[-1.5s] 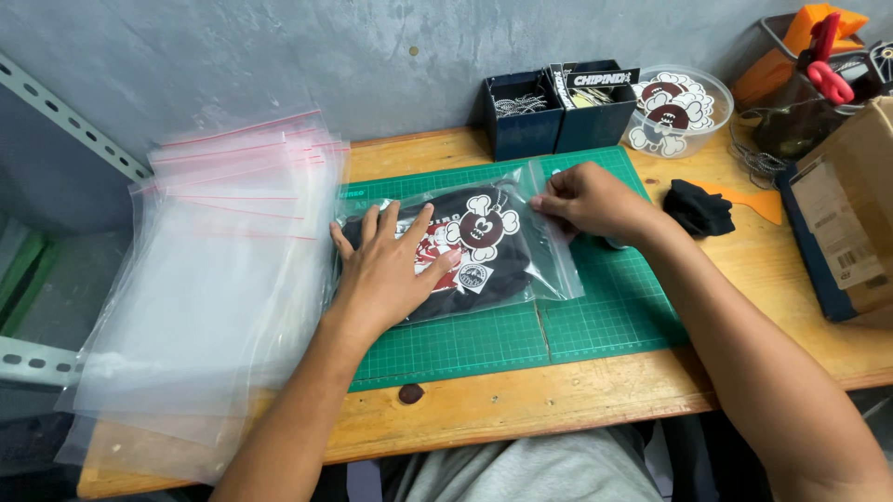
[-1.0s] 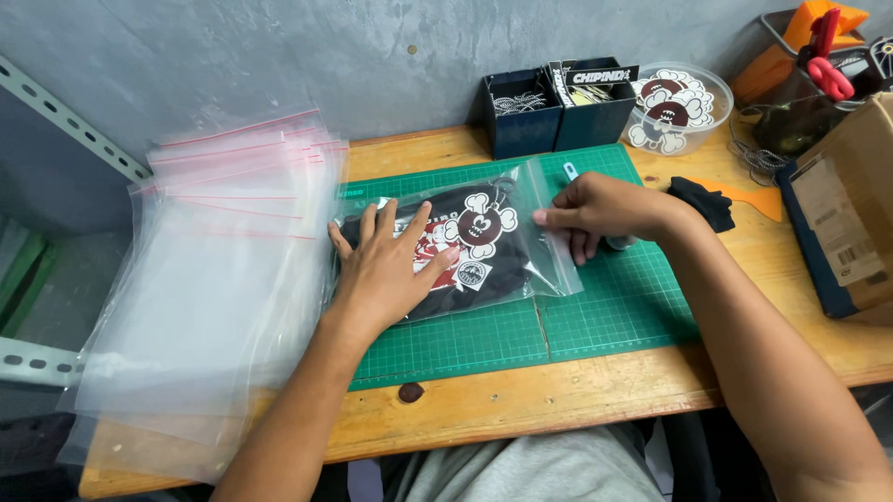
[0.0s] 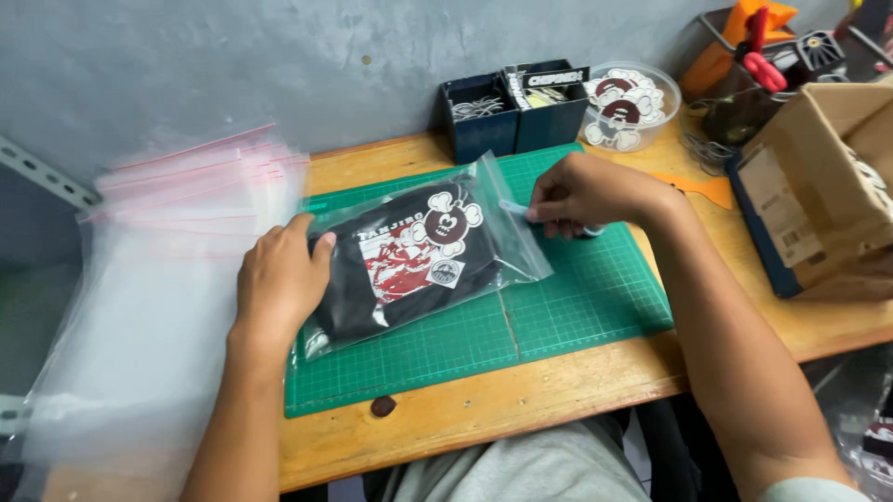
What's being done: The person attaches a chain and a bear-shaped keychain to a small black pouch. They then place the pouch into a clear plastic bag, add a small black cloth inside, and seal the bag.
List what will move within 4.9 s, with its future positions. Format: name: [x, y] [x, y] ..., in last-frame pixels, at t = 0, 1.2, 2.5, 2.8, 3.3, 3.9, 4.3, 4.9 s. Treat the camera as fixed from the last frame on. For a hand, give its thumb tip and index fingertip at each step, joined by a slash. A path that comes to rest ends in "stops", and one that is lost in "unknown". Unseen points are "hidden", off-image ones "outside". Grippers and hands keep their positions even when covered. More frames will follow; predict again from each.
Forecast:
small black cloth: hidden [452, 236] [460, 205] [447, 219] [434, 234] [438, 235] [436, 234] [443, 239]
left hand: [328, 238]/[310, 225] [445, 245]/[434, 212] [427, 223]/[412, 199] [430, 218]/[429, 216] [422, 215]/[425, 213] [417, 221]/[428, 211] [420, 223]/[428, 209] [429, 226]/[433, 214]
right hand: [536, 221]/[539, 228] [465, 221]/[460, 212] [468, 189]/[469, 171] [453, 198]/[453, 183] [444, 203]/[445, 171] [438, 228]/[461, 101] [434, 230]/[469, 99] [438, 211]/[440, 208]

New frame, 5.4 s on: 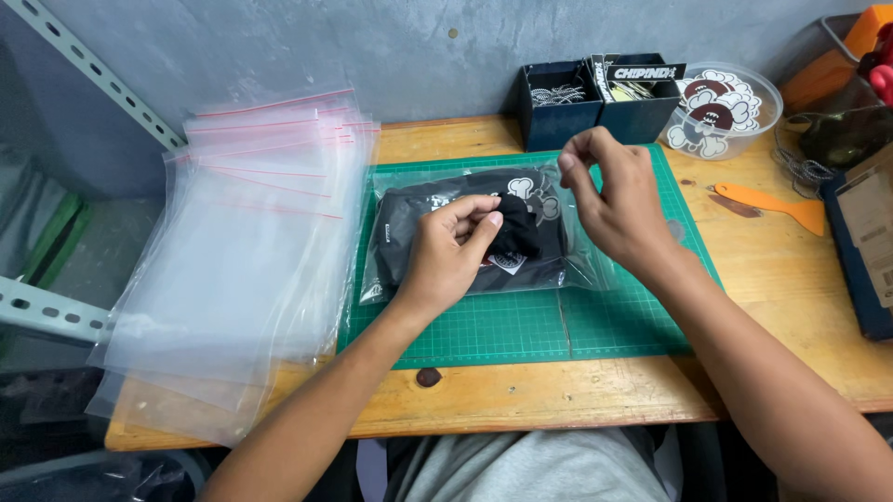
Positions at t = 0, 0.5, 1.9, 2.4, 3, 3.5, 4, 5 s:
small black cloth: [515, 227] [513, 229] [526, 236] [519, 231] [502, 198] [501, 204] [502, 216] [362, 273]
left hand: [496, 217]/[500, 206] [498, 215]/[501, 205] [500, 223]/[510, 212] [500, 222]/[504, 210] [501, 217]/[489, 176] [455, 183]/[469, 167] [429, 150]/[447, 132] [409, 306]/[395, 258]
right hand: [567, 155]/[564, 164] [515, 207]/[522, 201] [529, 205]/[527, 201] [610, 142]/[610, 147] [525, 222]/[524, 176] [529, 182]/[526, 166] [528, 172]/[523, 165] [497, 227]/[508, 172]

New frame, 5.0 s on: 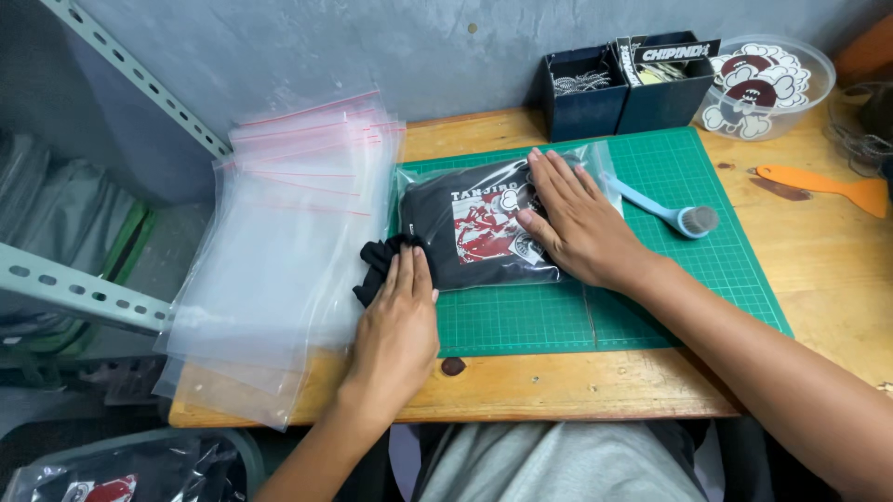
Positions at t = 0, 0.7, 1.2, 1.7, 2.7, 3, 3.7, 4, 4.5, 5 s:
clear zip bag with black printed shirt: [500, 223] [507, 212] [510, 223] [494, 222] [485, 225] [476, 222] [472, 226] [475, 232] [490, 231] [491, 233]
small black cloth: [388, 265] [483, 221] [598, 205] [565, 185] [400, 201] [393, 213] [474, 175] [543, 172] [520, 201] [582, 211]
left hand: [433, 296]/[419, 250] [473, 296]/[433, 221] [499, 298]/[465, 235] [560, 305]/[547, 238] [502, 298]/[468, 251] [503, 297]/[467, 254] [499, 281]/[463, 233] [502, 284]/[465, 234] [488, 287]/[469, 234] [494, 281]/[473, 233]
right hand: [518, 217]/[529, 162] [470, 282]/[452, 234] [581, 266]/[612, 211] [545, 229]/[561, 175] [402, 218]/[385, 197] [374, 229]/[376, 204] [433, 221]/[443, 185] [507, 208]/[519, 169] [484, 285]/[492, 222] [540, 278]/[571, 212]

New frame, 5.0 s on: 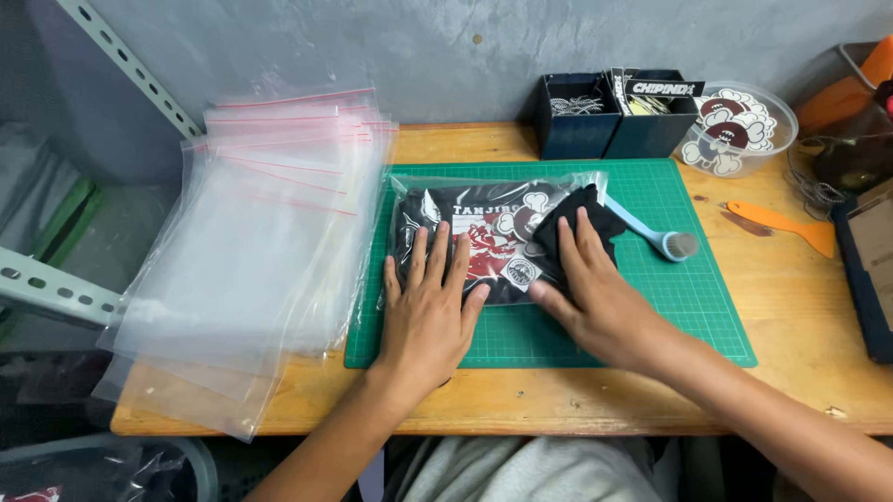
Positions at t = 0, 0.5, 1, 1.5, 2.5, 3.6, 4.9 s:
clear zip bag with black printed shirt: [495, 240] [501, 229] [505, 230] [498, 236] [500, 242] [552, 266] [541, 263]
small black cloth: [575, 226] [445, 213] [421, 205] [524, 210] [547, 142] [595, 111] [454, 220]
left hand: [486, 289]/[467, 238] [490, 306]/[465, 284] [501, 303]/[467, 253] [495, 293]/[468, 241] [562, 288]/[540, 219] [408, 222]/[434, 292] [410, 282]/[420, 270]
right hand: [531, 289]/[562, 225] [427, 261]/[414, 211] [399, 256]/[389, 219] [504, 267]/[509, 221] [551, 102]/[577, 132] [592, 129]/[607, 84] [421, 289]/[422, 255]

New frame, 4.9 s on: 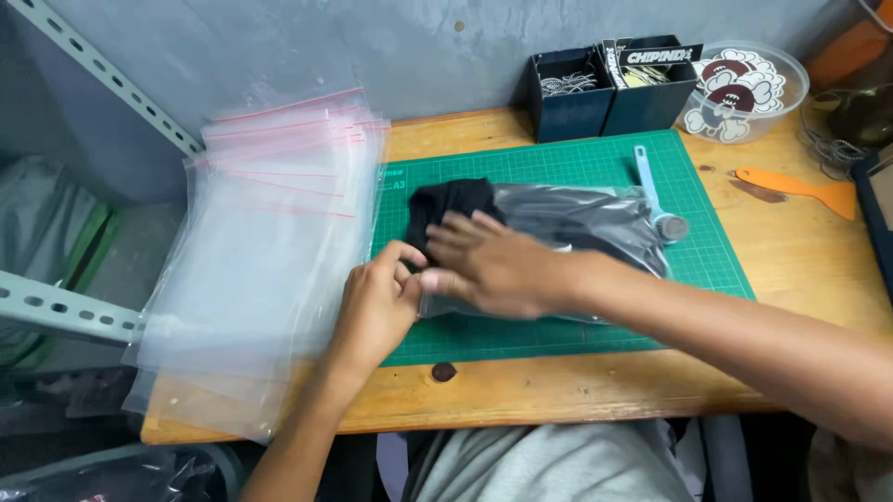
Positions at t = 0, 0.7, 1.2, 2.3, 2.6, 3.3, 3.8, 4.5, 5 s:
clear zip bag with black printed shirt: [544, 248] [534, 238] [515, 227] [512, 239] [505, 235] [514, 241] [498, 227] [519, 219] [534, 173]
small black cloth: [452, 213] [500, 249] [586, 212] [543, 258] [570, 219] [472, 256] [476, 152] [507, 142] [507, 142]
left hand: [414, 278]/[424, 265] [418, 282]/[435, 274] [491, 286]/[483, 238] [512, 300]/[497, 254] [525, 309]/[506, 248] [483, 270]/[416, 207] [522, 310]/[460, 231] [394, 240]/[380, 175] [429, 186]/[426, 168]
right hand: [423, 284]/[424, 251] [477, 322]/[474, 241] [534, 255]/[551, 195] [514, 331]/[514, 252] [530, 265]/[560, 202] [475, 331]/[436, 296] [483, 164]/[479, 127] [453, 259]/[442, 220] [728, 50]/[611, 58]

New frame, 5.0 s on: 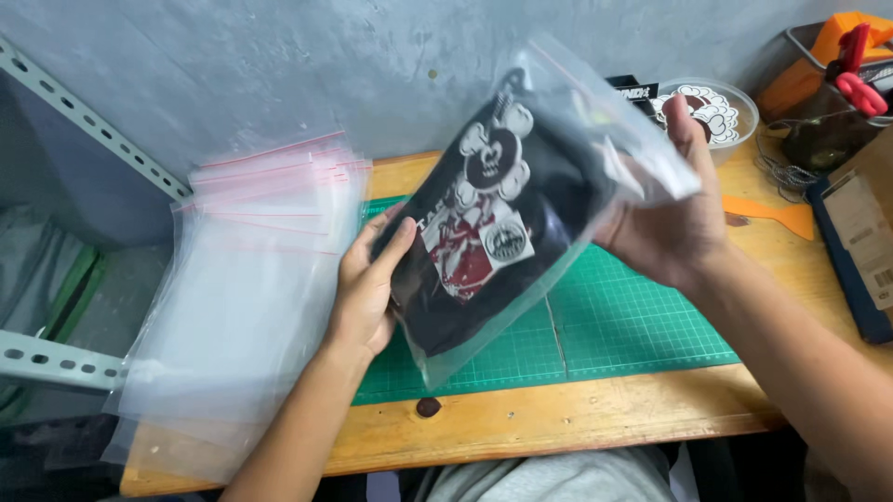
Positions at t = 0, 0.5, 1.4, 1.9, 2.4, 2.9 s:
clear zip bag with black printed shirt: [509, 209] [483, 277] [493, 292] [490, 290] [478, 295] [480, 294]
left hand: [411, 223]/[408, 205] [501, 295]/[483, 242] [486, 319]/[485, 263] [486, 321]/[483, 266] [483, 305]/[474, 258] [494, 315]/[476, 257]
right hand: [675, 98]/[572, 104] [509, 267]/[497, 212] [569, 219]/[570, 220] [566, 211]/[570, 221] [486, 297]/[479, 250] [491, 301]/[482, 252]

